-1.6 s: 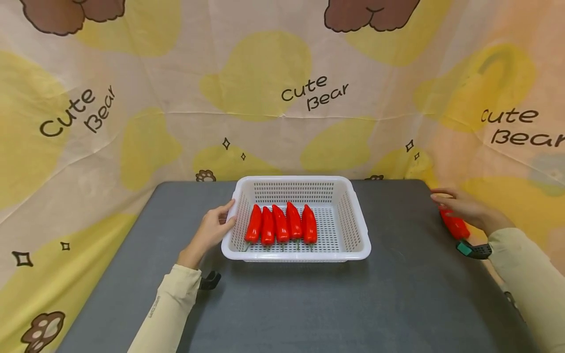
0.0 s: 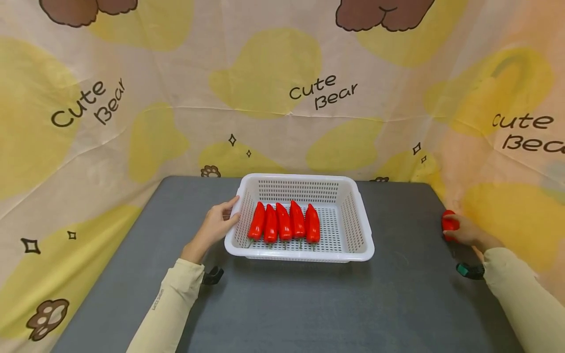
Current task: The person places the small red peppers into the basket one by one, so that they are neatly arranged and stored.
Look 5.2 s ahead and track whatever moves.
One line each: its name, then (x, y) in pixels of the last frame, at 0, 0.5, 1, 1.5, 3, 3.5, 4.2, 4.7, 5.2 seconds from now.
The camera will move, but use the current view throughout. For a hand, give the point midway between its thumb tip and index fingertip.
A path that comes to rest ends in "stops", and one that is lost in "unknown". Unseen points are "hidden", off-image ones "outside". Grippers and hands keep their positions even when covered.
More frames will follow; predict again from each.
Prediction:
small red pepper: hidden (446, 224) (438, 218) (436, 213) (405, 192) (389, 188) (375, 191) (362, 191) (353, 193)

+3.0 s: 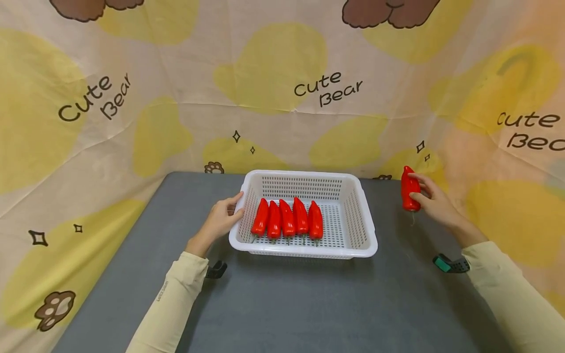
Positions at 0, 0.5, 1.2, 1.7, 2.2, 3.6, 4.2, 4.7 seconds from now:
small red pepper: (410, 190) (393, 186) (379, 189) (366, 189) (357, 190) (331, 206) (333, 212) (333, 217)
right hand: (407, 182) (390, 181) (374, 185) (362, 185) (352, 187) (324, 204) (324, 211) (325, 216)

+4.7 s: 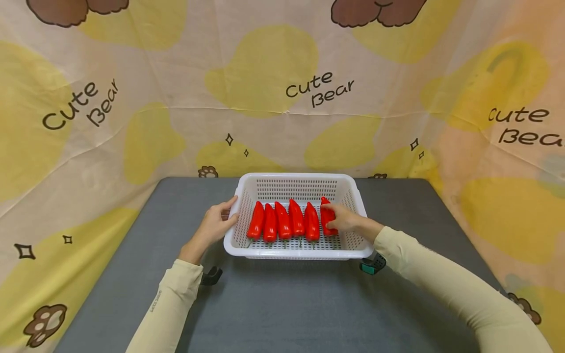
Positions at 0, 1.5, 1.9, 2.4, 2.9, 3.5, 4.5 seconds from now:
right hand: (320, 218) (316, 220) (315, 218) (316, 213) (318, 209) (321, 203) unknown

